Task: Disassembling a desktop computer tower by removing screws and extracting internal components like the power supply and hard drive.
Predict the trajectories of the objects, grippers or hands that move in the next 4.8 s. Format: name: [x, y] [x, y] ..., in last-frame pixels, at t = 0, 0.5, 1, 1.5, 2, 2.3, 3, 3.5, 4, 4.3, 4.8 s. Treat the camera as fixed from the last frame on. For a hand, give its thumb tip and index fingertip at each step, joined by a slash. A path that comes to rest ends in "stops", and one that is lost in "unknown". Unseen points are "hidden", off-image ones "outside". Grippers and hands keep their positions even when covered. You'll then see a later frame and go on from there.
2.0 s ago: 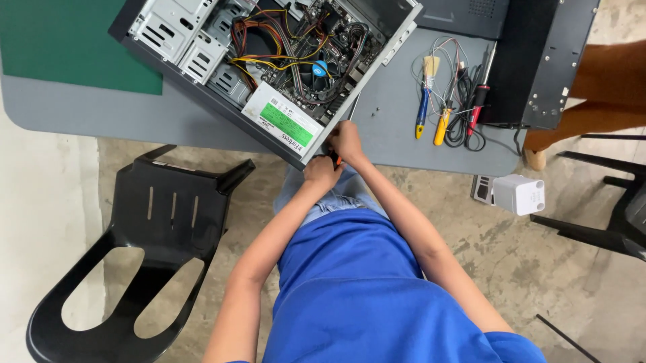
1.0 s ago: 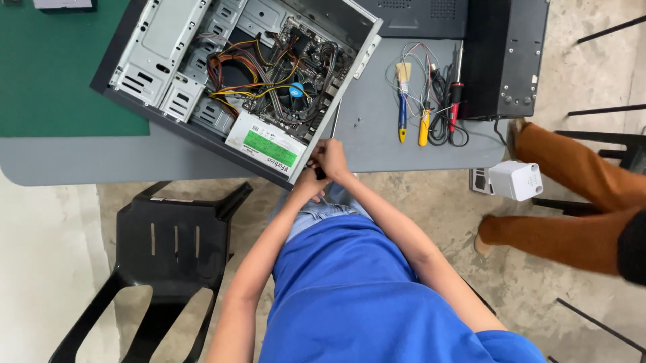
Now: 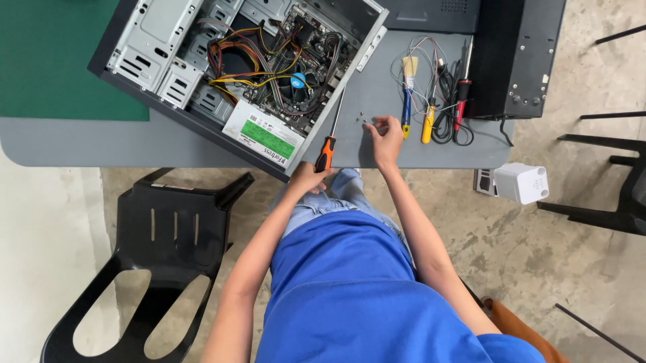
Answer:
orange and black screwdriver: [327, 149] [364, 165] [358, 203] [356, 203] [355, 205] [354, 203] [354, 200] [356, 204] [354, 205] [357, 199] [358, 201]
left hand: [334, 170]/[319, 175] [333, 188]/[320, 170] [300, 181]/[242, 119] [296, 181]/[242, 120] [297, 179]/[242, 120] [297, 179]/[242, 120] [295, 181]/[242, 122] [308, 192]/[305, 198] [332, 173]/[339, 167] [322, 170]/[323, 170] [321, 169]/[320, 170]
right hand: [368, 123]/[375, 120] [361, 179]/[363, 174] [356, 210]/[369, 216] [351, 211]/[365, 219] [351, 213]/[365, 221] [350, 212]/[361, 218] [357, 213]/[358, 200] [361, 220]/[355, 196] [369, 203]/[365, 209] [367, 217]/[370, 199] [371, 214]/[374, 205]

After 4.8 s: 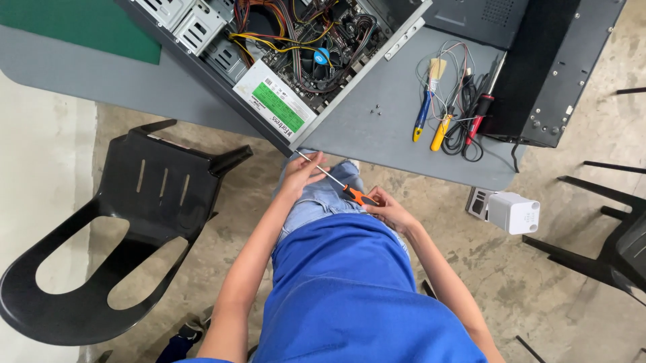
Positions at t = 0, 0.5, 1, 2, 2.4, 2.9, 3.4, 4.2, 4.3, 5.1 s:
orange and black screwdriver: [352, 193] [353, 190] [357, 191] [399, 186] [401, 135] stops
small silver screws: [376, 111] [376, 111] [376, 111] [376, 111] [376, 111] [377, 113] [373, 118] [361, 107] [248, 104] [104, 29]
left hand: [322, 153]/[321, 154] [316, 155]/[313, 148] [313, 156]/[305, 146] [294, 152]/[300, 160] [329, 155]/[336, 159] [315, 183]/[320, 176] [322, 197]/[322, 187] [277, 120]/[290, 121] [245, 101]/[258, 100] [128, 47]/[139, 36]
right hand: [362, 208]/[367, 201] [370, 198]/[365, 194] [370, 188]/[362, 188] [400, 199]/[397, 190] [391, 152]/[409, 145] [373, 125]/[367, 112] [368, 125]/[367, 118] [359, 109]/[362, 107] [257, 109]/[252, 107] [66, 6]/[73, 22]

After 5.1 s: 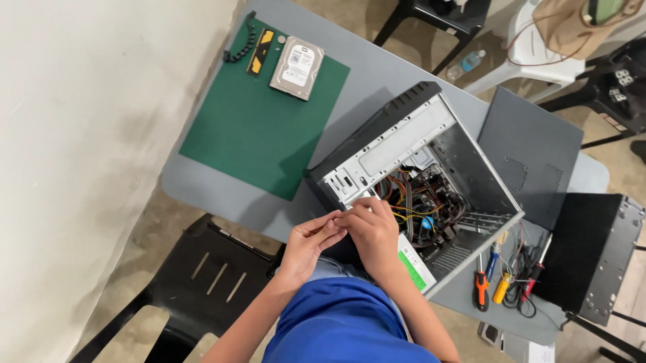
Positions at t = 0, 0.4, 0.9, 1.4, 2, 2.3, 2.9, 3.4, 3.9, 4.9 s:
small silver screws: [339, 218] [313, 207] [262, 113] [270, 55] [272, 55] [272, 55] [273, 56] [272, 59] [275, 59] [269, 58]
left hand: [335, 222]/[339, 211] [314, 211]/[312, 203] [264, 111]/[261, 109] [270, 52]/[272, 49] [269, 55]/[273, 51] [264, 58]/[273, 48] [269, 58]/[271, 52] [261, 59]/[272, 53] [275, 59]/[277, 58] [265, 101]/[274, 93]
right hand: [340, 213]/[337, 222] [305, 207]/[310, 201] [311, 181]/[311, 168] [314, 172]/[314, 165] stops

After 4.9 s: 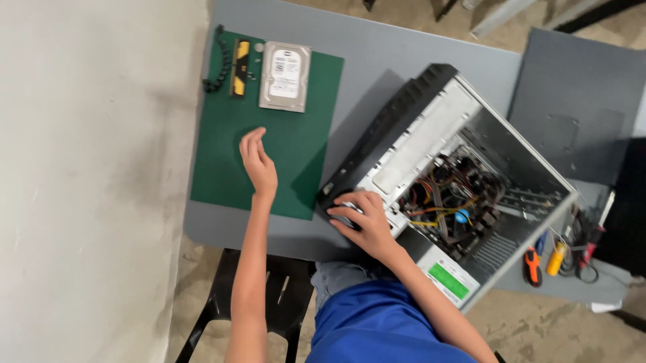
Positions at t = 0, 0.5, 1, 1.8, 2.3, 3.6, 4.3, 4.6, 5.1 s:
power supply with green label: [447, 277] [447, 277] [439, 269] [436, 264] [435, 262] [427, 252] [434, 248] [433, 244] [438, 242]
left hand: [259, 141]/[266, 129] [411, 210]/[407, 195] [432, 249]/[431, 239] [431, 256]/[418, 244] [412, 212]/[427, 175] [432, 197]/[435, 175] [441, 243]/[449, 198] [421, 256]/[447, 222] [411, 254]/[445, 201]
right hand: [330, 219]/[328, 212] [453, 266]/[448, 249] [452, 265]/[432, 246] [440, 260]/[440, 239] [440, 265]/[450, 244] [426, 243]/[433, 238] [428, 229]/[431, 217] [430, 223]/[432, 216] [438, 222]/[438, 212]

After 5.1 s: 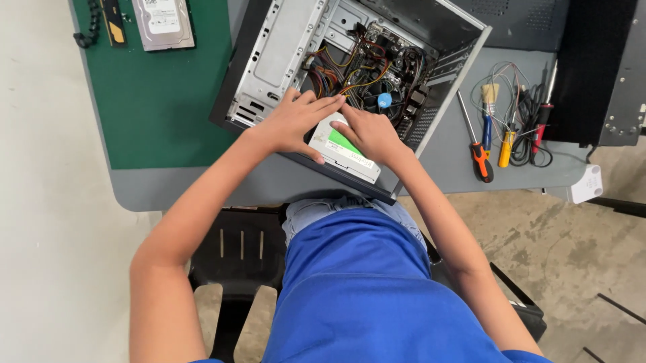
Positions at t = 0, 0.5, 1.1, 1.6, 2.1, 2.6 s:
power supply with green label: [343, 147] [351, 151] [354, 141] [359, 134] [366, 128] [369, 122]
left hand: [323, 167]/[343, 101] [319, 164]/[324, 117] [339, 155]/[311, 149] [342, 152]/[317, 127] [347, 146]/[324, 120] [348, 139]/[327, 113]
right hand: [334, 124]/[340, 116] [379, 164]/[390, 145] [365, 151]/[385, 135] [375, 137]/[390, 125] [385, 129]/[399, 115] [389, 123]/[408, 100]

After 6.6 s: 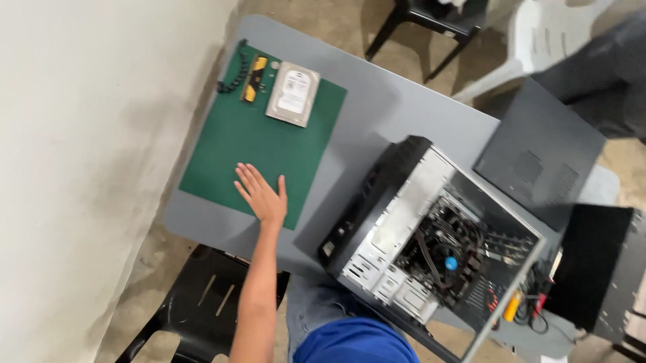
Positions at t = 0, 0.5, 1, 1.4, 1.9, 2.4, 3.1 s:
power supply with green label: hidden hidden [293, 3] [296, 34] [304, 31] hidden hidden
black cable bundle: [466, 234] [466, 234] [466, 234] [466, 234] [466, 234] [466, 234] [486, 241]
left hand: [281, 176]/[249, 164] [280, 182]/[247, 172] [279, 192]/[245, 182] [279, 191]/[247, 182] [283, 192]/[249, 182] [291, 201]/[264, 190] [440, 290]/[462, 259]

